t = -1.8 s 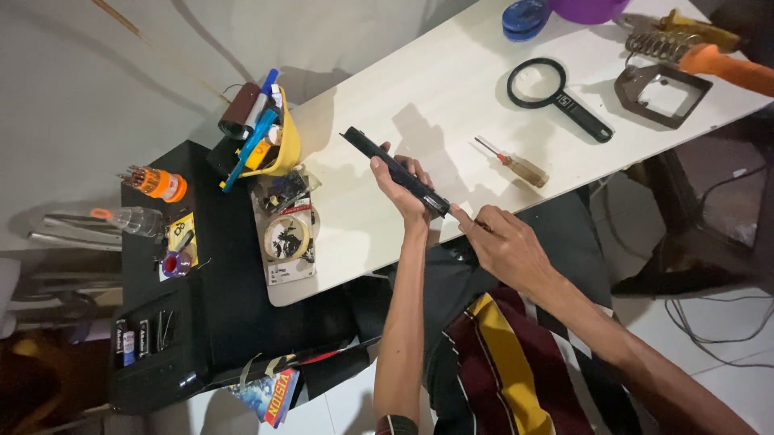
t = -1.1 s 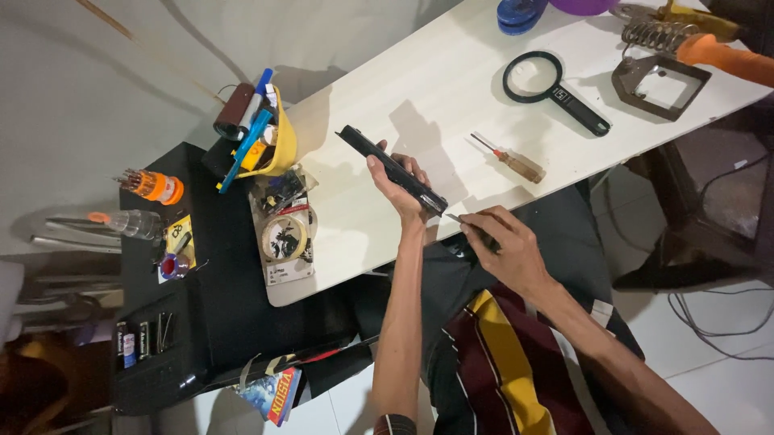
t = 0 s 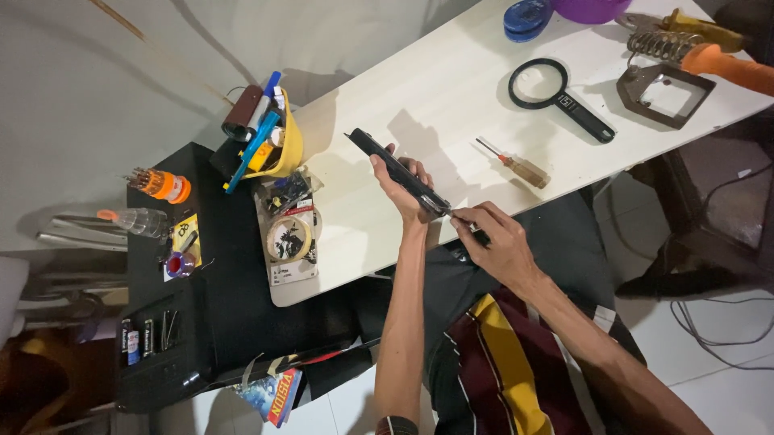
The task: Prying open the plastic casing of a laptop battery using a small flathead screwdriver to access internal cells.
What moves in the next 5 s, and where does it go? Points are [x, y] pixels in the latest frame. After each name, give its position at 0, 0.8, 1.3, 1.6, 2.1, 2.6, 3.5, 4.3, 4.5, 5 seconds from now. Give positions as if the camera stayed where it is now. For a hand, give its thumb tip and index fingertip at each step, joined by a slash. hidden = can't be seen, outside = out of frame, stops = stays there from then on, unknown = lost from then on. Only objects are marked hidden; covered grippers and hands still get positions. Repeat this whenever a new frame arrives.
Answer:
black laptop battery: [398, 173] [397, 175] [396, 174] [396, 175] [397, 176] [399, 175] [422, 179] [403, 185] [400, 189] [397, 189]
small black-handled prying blade: [470, 228] [469, 231] [471, 229] [472, 239] [467, 230] [474, 228] [492, 236] [533, 164] [537, 154] [540, 145]
left hand: [370, 158]/[393, 146] [367, 161]/[391, 149] [366, 164]/[390, 148] [365, 165]/[390, 149] [366, 165]/[391, 150] [369, 158]/[395, 153] [386, 155]/[420, 160] [380, 168]/[395, 153] [381, 173]/[387, 155] [385, 176]/[380, 157]
right hand: [454, 217]/[451, 212] [452, 215]/[448, 212] [453, 216]/[452, 213] [455, 223]/[454, 220] [452, 216]/[447, 211] [458, 214]/[455, 211] [474, 215]/[469, 213] [537, 158]/[532, 153] [541, 148]/[530, 140] [542, 139]/[535, 129]

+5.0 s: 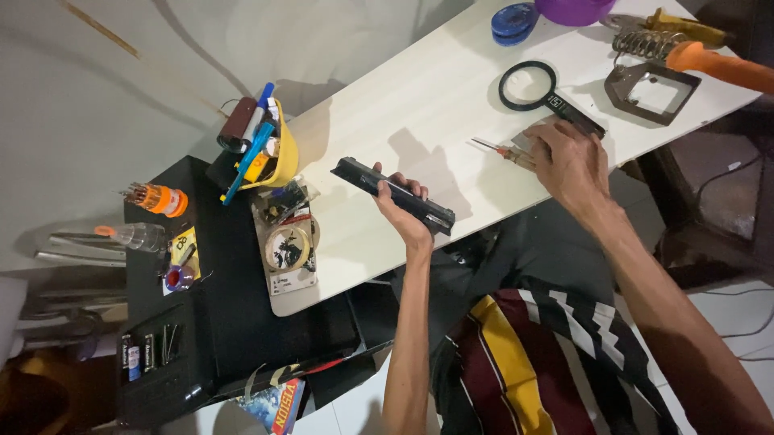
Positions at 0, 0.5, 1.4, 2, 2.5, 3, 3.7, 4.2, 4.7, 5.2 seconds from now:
small black-handled prying blade: [533, 147] [498, 182] [465, 230] [459, 227] [468, 233] [471, 234] [482, 242] [478, 238] [469, 235] [463, 232]
left hand: [382, 183]/[376, 164] [381, 179]/[379, 163] [383, 179]/[383, 160] [382, 180]/[382, 161] [387, 179]/[387, 160] [382, 180]/[389, 162] [379, 175]/[390, 162] [378, 174]/[393, 162] [375, 177]/[395, 167] [371, 179]/[395, 168]
right hand: [535, 141]/[527, 132] [499, 186]/[489, 170] [458, 224]/[449, 215] [465, 224]/[448, 218] [480, 233]/[456, 222] [481, 240]/[464, 228] [467, 234]/[458, 223] [471, 232]/[461, 231] [462, 227]/[454, 230] [451, 224]/[444, 229]

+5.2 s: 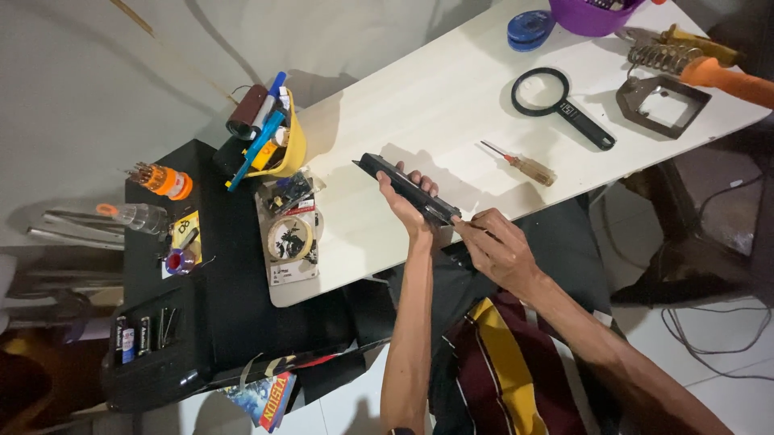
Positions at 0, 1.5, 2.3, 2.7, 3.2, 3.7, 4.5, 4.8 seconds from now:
black laptop battery: [408, 190] [404, 188] [406, 190] [406, 187] [413, 187] [424, 186] [430, 187] [438, 190]
small black-handled prying blade: [472, 230] [477, 226] [476, 224] [482, 232] [501, 228] [495, 235] stops
left hand: [379, 174]/[403, 165] [377, 176]/[393, 161] [374, 178]/[398, 166] [376, 171]/[399, 165] [387, 164]/[406, 171] [396, 154]/[416, 171] [395, 157]/[427, 169] [403, 167]/[431, 172]
right hand: [460, 222]/[453, 226] [468, 219]/[462, 226] [466, 219]/[459, 223] [467, 221]/[463, 219] [484, 224]/[486, 216] [475, 218]/[475, 209] [480, 227]/[477, 228] [478, 230]/[472, 231]

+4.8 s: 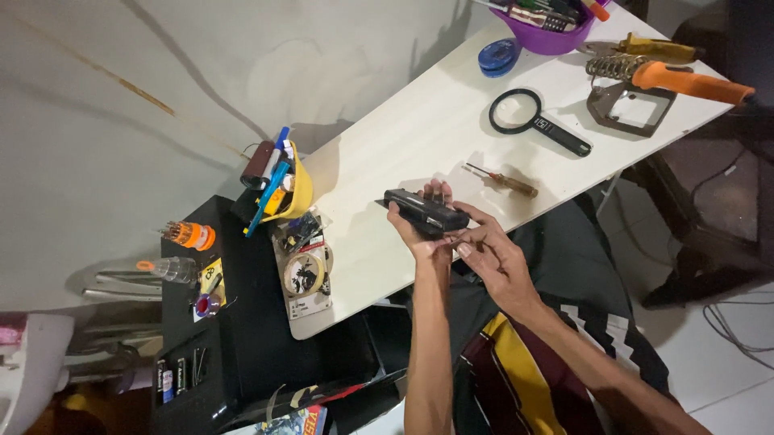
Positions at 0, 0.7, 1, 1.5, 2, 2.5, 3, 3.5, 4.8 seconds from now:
black laptop battery: [426, 213] [441, 207] [443, 199] [432, 201] [432, 213] [443, 212] [443, 211] [440, 213] [424, 221]
small black-handled prying blade: [479, 249] [488, 231] [492, 219] [474, 222] [496, 217] [495, 218] [489, 215] [486, 219] [467, 218]
left hand: [396, 195]/[423, 196] [423, 217]/[433, 191] [433, 214]/[450, 217] [427, 165]/[440, 196] [388, 184]/[428, 214] [405, 183]/[435, 212] [406, 182]/[435, 211] [407, 190]/[433, 215] [406, 195]/[415, 224]
right hand: [461, 245]/[456, 247] [463, 218]/[463, 213] [464, 207]/[464, 200] [448, 219]/[447, 213] [484, 215]/[478, 206] [480, 207]/[473, 192] [476, 203]/[469, 189] [471, 209]/[464, 197] [469, 213]/[469, 219]

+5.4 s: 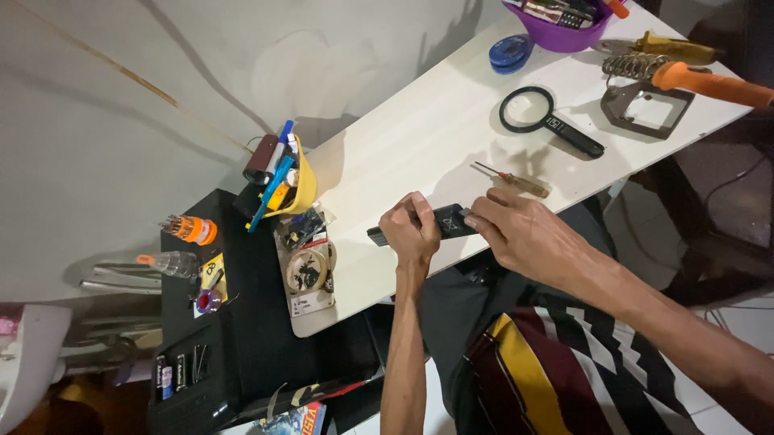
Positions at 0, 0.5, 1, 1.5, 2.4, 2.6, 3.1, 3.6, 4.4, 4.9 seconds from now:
small black-handled prying blade: [474, 217] [482, 226] [515, 233] [486, 229] [474, 228] [474, 230] [471, 229] [466, 228] [468, 221] [472, 220]
left hand: [417, 195]/[423, 224] [413, 192]/[429, 220] [379, 187]/[402, 218] [399, 193]/[423, 222] stops
right hand: [470, 218]/[475, 223] [483, 227]/[478, 234] [500, 239]/[502, 243] [470, 223]/[465, 208] [459, 221]/[450, 208] [457, 223]/[449, 208] [456, 219]/[446, 207] [452, 220]/[443, 210] [461, 221]/[450, 217] [465, 213]/[450, 208]

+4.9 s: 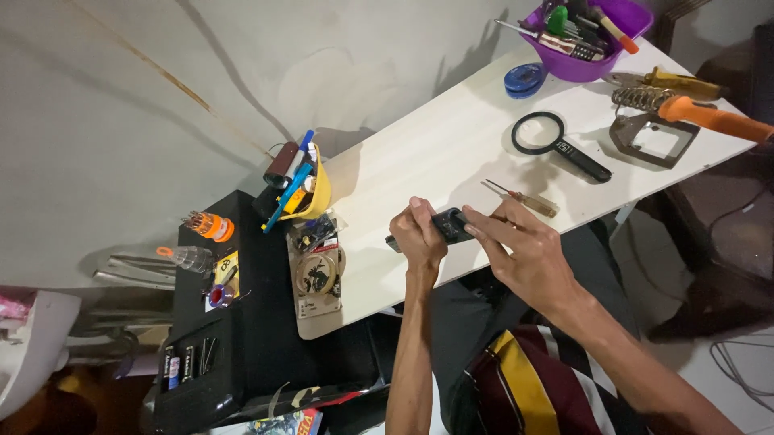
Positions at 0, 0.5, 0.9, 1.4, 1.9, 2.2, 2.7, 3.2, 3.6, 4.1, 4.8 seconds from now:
black laptop battery: [438, 230] [444, 232] [449, 233] [466, 226] [475, 230] [424, 199] [448, 223] [449, 226] [450, 227] [451, 229] [445, 231]
small black-handled prying blade: [483, 230] [497, 238] [506, 247] [529, 250] [538, 255] [564, 267] [516, 246] [506, 241] [503, 238] [493, 239] [486, 244]
left hand: [413, 201]/[434, 227] [423, 199]/[442, 229] [435, 197]/[449, 229] [450, 190]/[467, 224] [461, 188]/[475, 222] [393, 170]/[409, 206] [417, 185]/[437, 219] [420, 189]/[442, 223] [421, 191]/[443, 224] [420, 194]/[441, 227] [416, 197]/[437, 229]
right hand: [476, 222]/[462, 216] [485, 231]/[472, 219] [502, 243]/[490, 230] [524, 239]/[515, 237] [527, 255]/[519, 240] [538, 267]/[534, 254] [501, 238]/[495, 225] [487, 228]/[478, 216] [483, 227]/[474, 214] [480, 229]/[470, 217] [472, 231]/[461, 223]

